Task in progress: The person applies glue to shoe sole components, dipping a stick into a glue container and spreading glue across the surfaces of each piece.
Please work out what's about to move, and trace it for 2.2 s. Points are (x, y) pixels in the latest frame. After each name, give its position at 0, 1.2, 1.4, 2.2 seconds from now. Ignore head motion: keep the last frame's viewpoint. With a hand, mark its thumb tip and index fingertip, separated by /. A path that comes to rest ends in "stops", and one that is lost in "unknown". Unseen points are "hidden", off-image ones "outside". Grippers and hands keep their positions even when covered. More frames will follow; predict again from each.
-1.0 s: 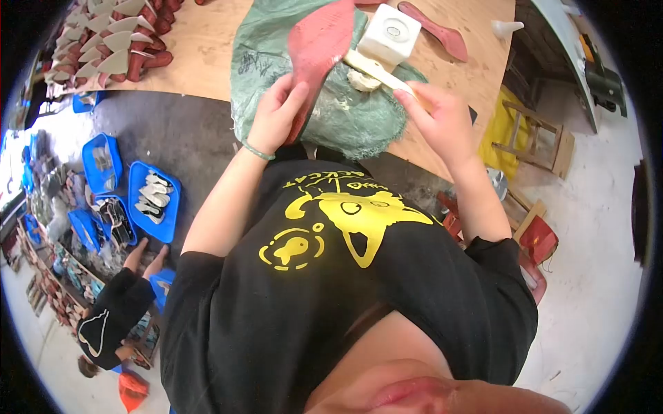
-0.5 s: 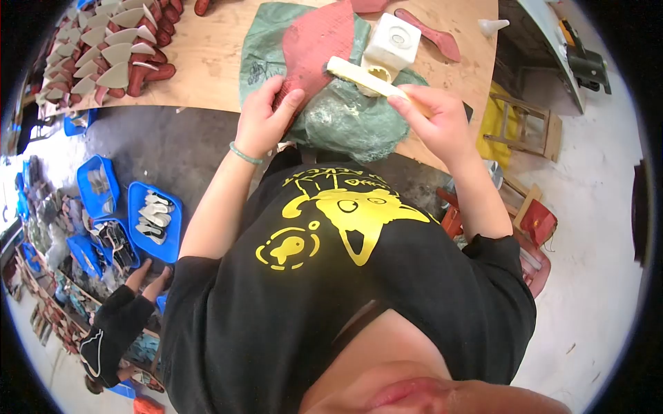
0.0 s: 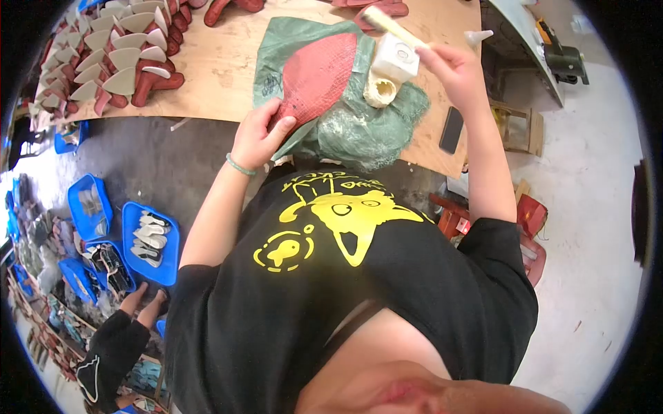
red and beige shoe sole: (309, 87) (285, 77) (247, 76) (265, 64)
cream glue brush stick: (402, 34) (403, 31) (366, 45) (332, 34)
left hand: (294, 121)/(285, 117) (266, 106)/(269, 96) (216, 85)/(273, 97) (249, 64)/(276, 83)
right hand: (416, 56)/(412, 54) (412, 48)/(418, 56) (381, 67)/(382, 68) (349, 45)/(359, 46)

